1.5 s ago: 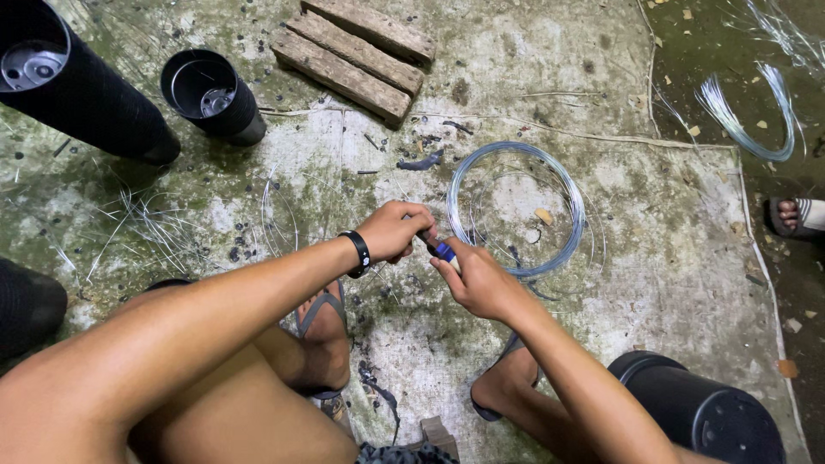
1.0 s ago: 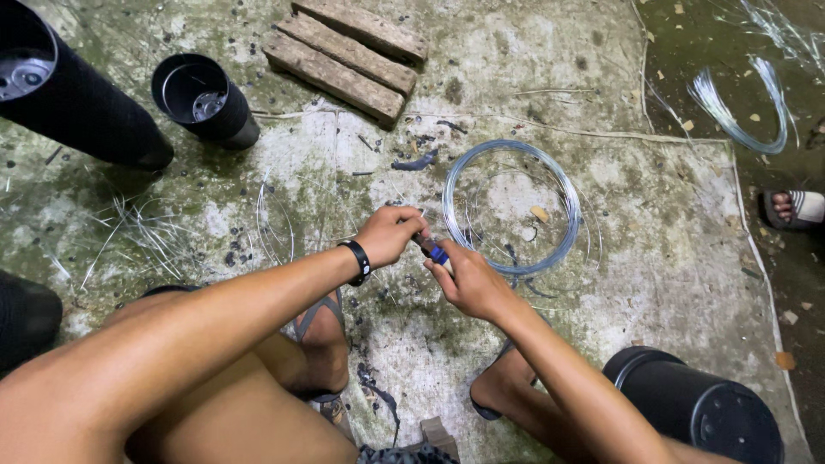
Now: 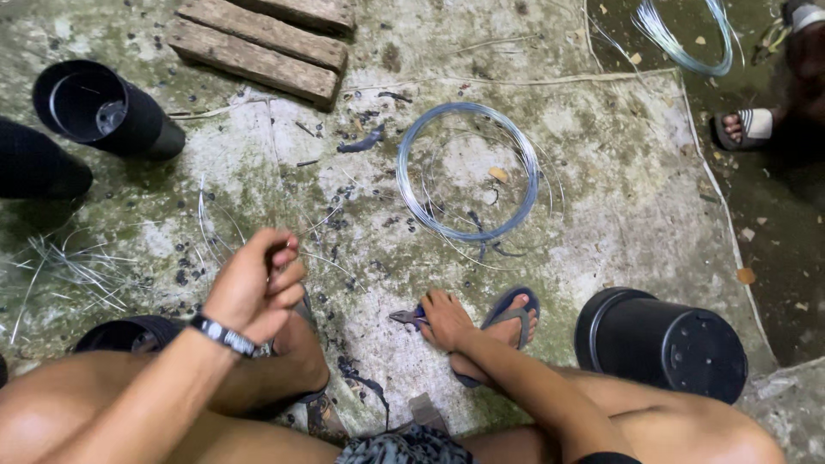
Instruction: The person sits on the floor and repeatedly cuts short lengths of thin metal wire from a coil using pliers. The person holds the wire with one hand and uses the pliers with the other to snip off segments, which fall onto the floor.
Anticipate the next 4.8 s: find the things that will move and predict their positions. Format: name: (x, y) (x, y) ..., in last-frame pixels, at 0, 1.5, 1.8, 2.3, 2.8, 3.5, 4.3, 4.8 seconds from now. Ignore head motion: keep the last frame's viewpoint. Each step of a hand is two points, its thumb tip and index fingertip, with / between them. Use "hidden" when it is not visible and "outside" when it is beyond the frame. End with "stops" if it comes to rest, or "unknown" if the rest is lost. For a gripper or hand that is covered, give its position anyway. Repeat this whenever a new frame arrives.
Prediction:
bunch of thin wire strands: (291, 247) (319, 345) (342, 337) (340, 292) (331, 292) (341, 278) (319, 276) (298, 269)
left hand: (283, 232)/(285, 250) (280, 285)/(286, 294) (284, 283)/(287, 295) (309, 283)/(327, 282) (298, 282)/(320, 272) (313, 286)/(332, 283) (310, 277)/(308, 265) (297, 266)/(305, 259)
right hand: (421, 325)/(424, 303) (349, 335)/(339, 342) (398, 330)/(399, 342) (338, 314)/(322, 282) (324, 339)/(314, 298) (324, 310)/(323, 293) (325, 294)/(314, 288) (381, 296)/(355, 302)

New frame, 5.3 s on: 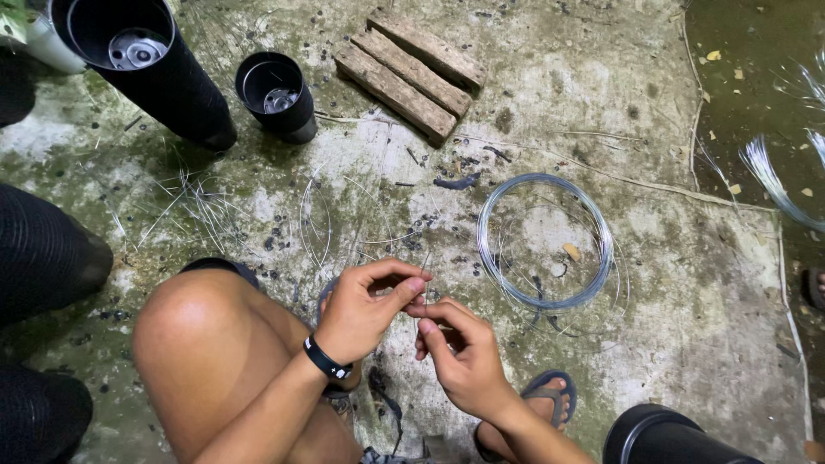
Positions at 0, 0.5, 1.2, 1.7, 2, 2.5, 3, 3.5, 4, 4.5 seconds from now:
bunch of thin wire strands: (423, 294) (423, 287) (427, 297) (436, 304) (442, 305) (444, 308) (448, 310) (443, 315) stops
left hand: (418, 284)/(425, 276) (419, 287)/(426, 278) (424, 296)/(428, 290) (430, 305)/(431, 304) (436, 314)/(438, 313) (437, 317)/(440, 317) (443, 319)/(445, 311) (440, 320)/(444, 317) stops
right hand: (422, 324)/(409, 315) (416, 323)/(417, 318) (414, 322)/(416, 313) (454, 304)/(450, 287) (457, 300)/(450, 284) (458, 302)/(453, 296) (462, 303)/(462, 303) (458, 311)/(454, 307) (457, 314)/(453, 311) (454, 318)/(452, 314)

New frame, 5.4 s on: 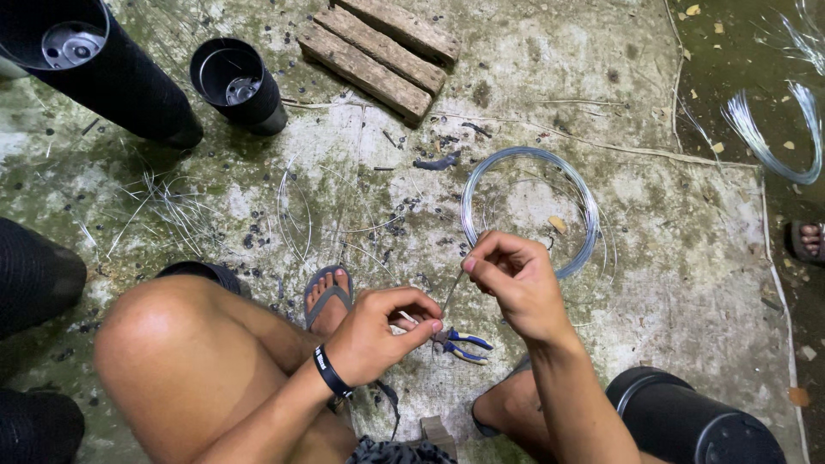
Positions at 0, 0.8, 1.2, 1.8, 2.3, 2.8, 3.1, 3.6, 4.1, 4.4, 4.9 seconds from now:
bunch of thin wire strands: (447, 300) (408, 269) (395, 248) (379, 231) (380, 234) (402, 247) (392, 237) (388, 230) (390, 229) (383, 229) (397, 236)
left hand: (437, 327)/(437, 318) (405, 272)/(406, 263) (395, 258)/(395, 251) (381, 244)/(383, 237) (384, 248)/(384, 242) (424, 283)/(421, 272) (406, 267)/(404, 257) (405, 265)/(401, 253) (422, 280)/(414, 270) (402, 262)/(397, 252) (420, 279)/(412, 265)
right hand: (469, 264)/(472, 269) (422, 299)/(412, 293) (422, 305)/(416, 302) (424, 297)/(417, 289) (431, 300)/(423, 299) (437, 291)/(428, 292) (433, 295)/(426, 294) (436, 292)/(430, 293) (431, 292)/(422, 291) (435, 291)/(429, 294) (437, 287)/(430, 288)

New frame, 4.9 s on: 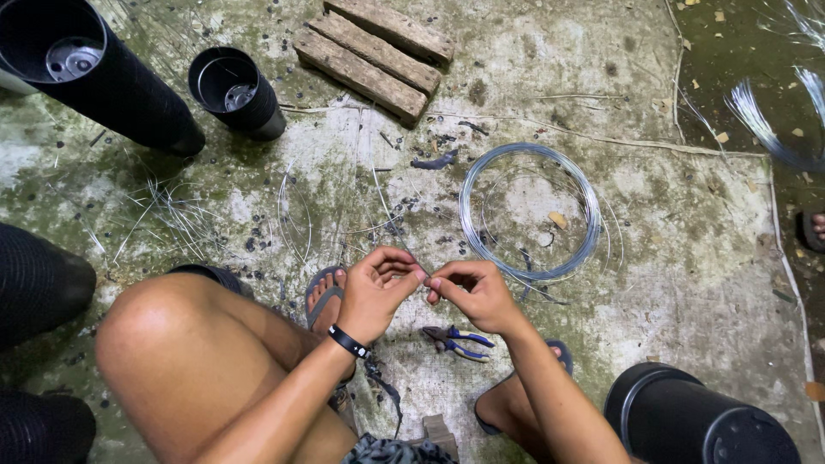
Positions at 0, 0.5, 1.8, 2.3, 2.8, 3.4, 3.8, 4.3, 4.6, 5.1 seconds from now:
bunch of thin wire strands: (394, 235) (385, 230) (382, 229) (398, 252) (438, 293) (442, 292) (448, 294) (449, 287) (450, 290) (448, 294)
left hand: (418, 276)/(411, 263) (410, 264)/(397, 245) (412, 264)/(393, 247) (424, 285)/(416, 260) (440, 294)/(447, 288) (437, 290)/(440, 285) (445, 295)/(452, 291) (436, 285)/(434, 283) stops
right hand: (435, 284)/(429, 285) (433, 281)/(427, 283) (440, 286)/(435, 287) (439, 288)/(435, 289) (447, 299)/(445, 302) (452, 300)/(450, 305) (453, 301)/(449, 302) (475, 295)/(467, 294) (468, 300)/(463, 295) (461, 305)/(461, 306)

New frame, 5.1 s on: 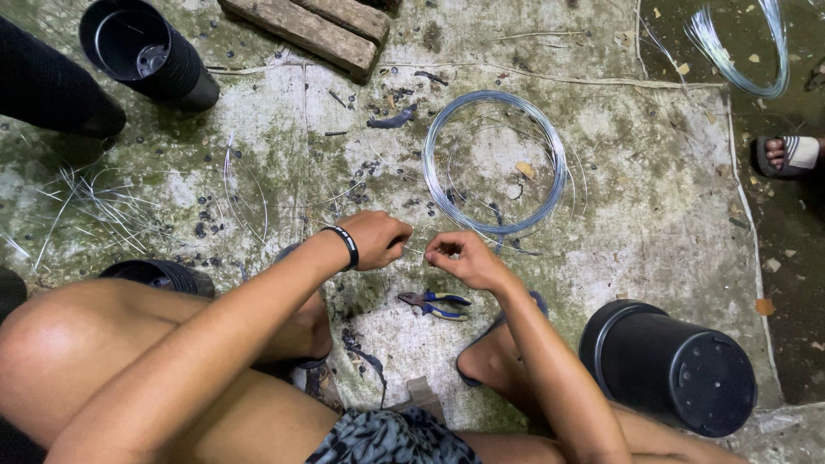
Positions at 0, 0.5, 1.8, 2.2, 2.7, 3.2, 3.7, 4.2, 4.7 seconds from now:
blue-handled pliers: (432, 303) (432, 303) (429, 309) (429, 319) (439, 300) (443, 293) stops
bunch of thin wire strands: (412, 249) (423, 257) (423, 267) (430, 265) stops
left hand: (397, 245)/(396, 245) (423, 258)/(425, 254) (422, 262)/(419, 264) (423, 262)/(421, 262) (427, 264)/(423, 267) (434, 265)/(435, 262) (434, 265)/(437, 259) (435, 263)/(437, 259) (432, 265)/(429, 267)
right hand: (427, 258)/(428, 259) (431, 263)/(430, 260) (424, 316)/(422, 314) (424, 334)/(421, 326) (432, 310)/(435, 308) (435, 304)/(438, 301) (434, 303)/(437, 301) (434, 299)/(433, 299) (441, 296)/(434, 302)

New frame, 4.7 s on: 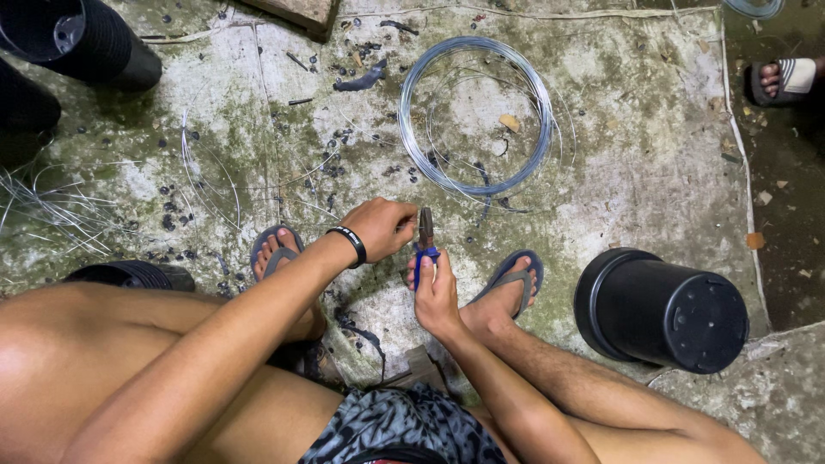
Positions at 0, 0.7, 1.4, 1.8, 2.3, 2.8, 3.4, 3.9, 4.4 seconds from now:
blue-handled pliers: (427, 254) (430, 250) (427, 251) (428, 250) (429, 251) (424, 254) (421, 274) (404, 295) (403, 296)
bunch of thin wire strands: (414, 223) (370, 220) (385, 225) (413, 225) (420, 230) (413, 230) (410, 245) (403, 268) hidden
left hand: (411, 226)/(407, 228) (344, 169)/(343, 165) (367, 228)/(383, 207) (437, 226)/(425, 233) (439, 228)/(426, 234) (431, 232)/(419, 241) (419, 244)/(418, 245) (412, 253)/(409, 253) (421, 265)/(415, 236)
right hand: (423, 257)/(417, 263) (428, 254)/(421, 257) (425, 257)/(418, 258) (426, 255)/(421, 260) (425, 257)/(425, 258) (419, 263)/(430, 258) (418, 286)/(423, 272) (402, 306)/(412, 299) (402, 305)/(408, 293)

